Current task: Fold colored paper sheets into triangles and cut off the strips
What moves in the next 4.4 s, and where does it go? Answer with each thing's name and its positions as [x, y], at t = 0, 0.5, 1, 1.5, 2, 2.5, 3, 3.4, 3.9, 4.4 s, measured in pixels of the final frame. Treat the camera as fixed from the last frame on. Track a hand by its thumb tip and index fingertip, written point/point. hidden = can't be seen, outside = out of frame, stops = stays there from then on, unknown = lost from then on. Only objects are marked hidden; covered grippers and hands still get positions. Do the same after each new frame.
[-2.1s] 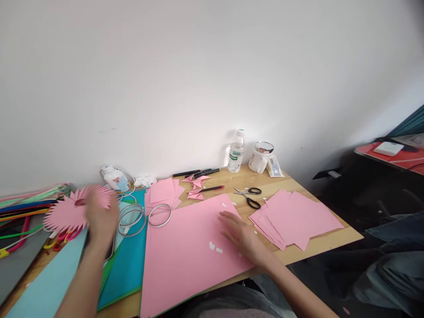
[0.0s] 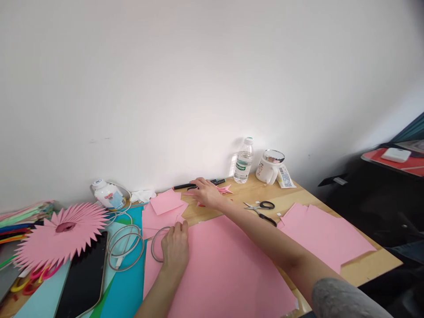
stack of large sheets, pink on top: [217, 276] [217, 276] [217, 276] [217, 276] [220, 284] [222, 285] [215, 298] [222, 270] stops
metal ring: [164, 244] [163, 238] [166, 216] [156, 222] [160, 220] stops
left hand: [176, 235]/[184, 224] [179, 229]/[189, 213] [179, 228]/[188, 216] [172, 228]/[177, 222] [178, 218]/[181, 213] [189, 220]/[192, 228] unknown
right hand: [195, 194]/[191, 193] [180, 214]/[172, 202] [185, 215]/[181, 213] [231, 255]/[220, 233] [258, 250]/[256, 240] [257, 259]/[254, 257] [259, 308]/[240, 266] [271, 232]/[266, 217] [289, 229]/[286, 213] [306, 231]/[288, 214]

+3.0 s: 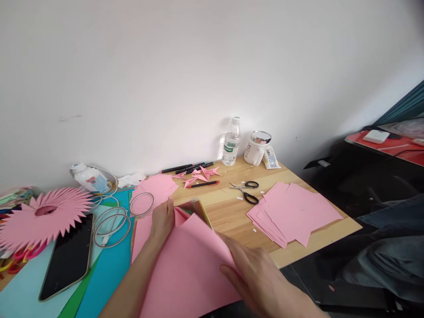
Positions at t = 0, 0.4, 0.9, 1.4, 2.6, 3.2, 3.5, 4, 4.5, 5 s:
stack of large sheets, pink on top: [189, 265] [202, 243] stops
bunch of long pink paper strips: [293, 213] [296, 211] [295, 210] [291, 212] [344, 204] [315, 193] [307, 197] [305, 204] stops
right hand: [228, 269]/[213, 236] [250, 208]/[247, 195] [266, 204]/[265, 191] [282, 206]/[268, 193] [328, 193]/[330, 183] [305, 184]/[306, 185] [301, 186]/[301, 182] [277, 205]/[278, 205] [273, 221]/[267, 223] [248, 202]/[237, 199]

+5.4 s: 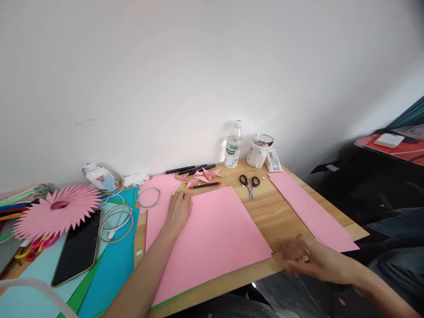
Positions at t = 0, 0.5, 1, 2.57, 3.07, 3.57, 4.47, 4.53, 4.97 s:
stack of large sheets, pink on top: [209, 238] [204, 241] [214, 236] [220, 237] stops
stack of small pink paper squares: [160, 187] [160, 187] [160, 187] [153, 194] [155, 192] [162, 181] [190, 185] [190, 186] [185, 188]
metal ring: [149, 197] [149, 197] [149, 197] [134, 222] stops
left hand: [190, 198]/[191, 200] [157, 219]/[159, 215] [174, 222]/[176, 220] [147, 221]/[158, 216] unknown
right hand: [284, 264]/[295, 279] [245, 217]/[243, 214] [253, 215]/[252, 210] unknown

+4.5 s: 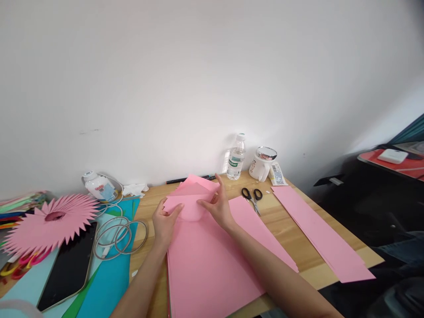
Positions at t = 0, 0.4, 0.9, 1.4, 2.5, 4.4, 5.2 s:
stack of small pink paper squares: [192, 199] [187, 201] [188, 201] [189, 202] [185, 196] [156, 198] [159, 198]
left hand: [184, 205]/[171, 195] [177, 205]/[167, 196] [179, 205]/[173, 201] [187, 209]/[168, 194] [179, 206]/[174, 201] [152, 206]/[147, 195] [182, 213]/[184, 209]
right hand: [200, 201]/[213, 177] [199, 202]/[204, 193] unknown

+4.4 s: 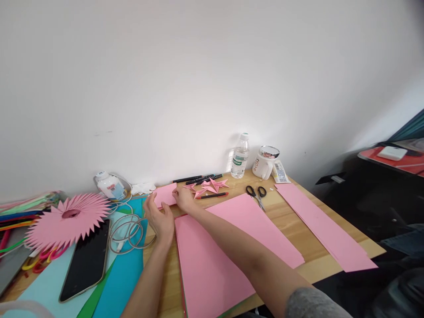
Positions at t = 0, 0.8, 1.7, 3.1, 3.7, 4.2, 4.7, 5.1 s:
stack of large sheets, pink on top: [232, 250] [232, 250] [232, 250] [217, 237] [223, 236] [225, 232] stops
pink origami stars: [211, 186] [216, 184] [220, 182] stops
black and red pen: [214, 195] [215, 195] [189, 187] stops
left hand: [162, 202]/[157, 192] [190, 209]/[192, 205] [200, 215]/[201, 213] [187, 210]/[191, 205] [193, 213]/[195, 209] [206, 309]/[204, 281] unknown

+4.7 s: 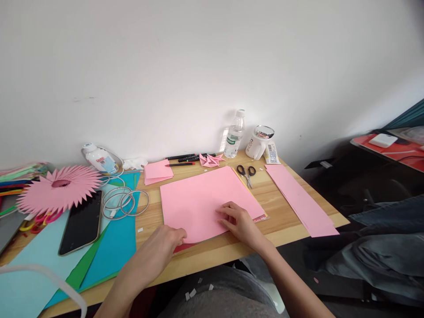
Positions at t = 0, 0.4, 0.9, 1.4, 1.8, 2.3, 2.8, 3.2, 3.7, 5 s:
metal ring: [134, 203] [134, 203] [134, 203] [134, 203] [133, 205] [129, 194] [122, 182] stops
metal ring: [119, 204] [119, 204] [119, 204] [119, 204] [119, 204] [116, 194] [117, 186] stops
coiled white cable: [115, 196] [115, 196] [115, 196] [115, 196] [115, 196] [113, 190] [114, 188] stops
right hand: [221, 220]/[214, 215] [220, 221]/[214, 216] [219, 222]/[212, 213] [204, 218]/[202, 223] [160, 213]/[163, 210] [150, 224]/[151, 218] [136, 225]/[137, 226] [116, 229]/[122, 225] [106, 238]/[111, 236] [120, 237]/[126, 239]

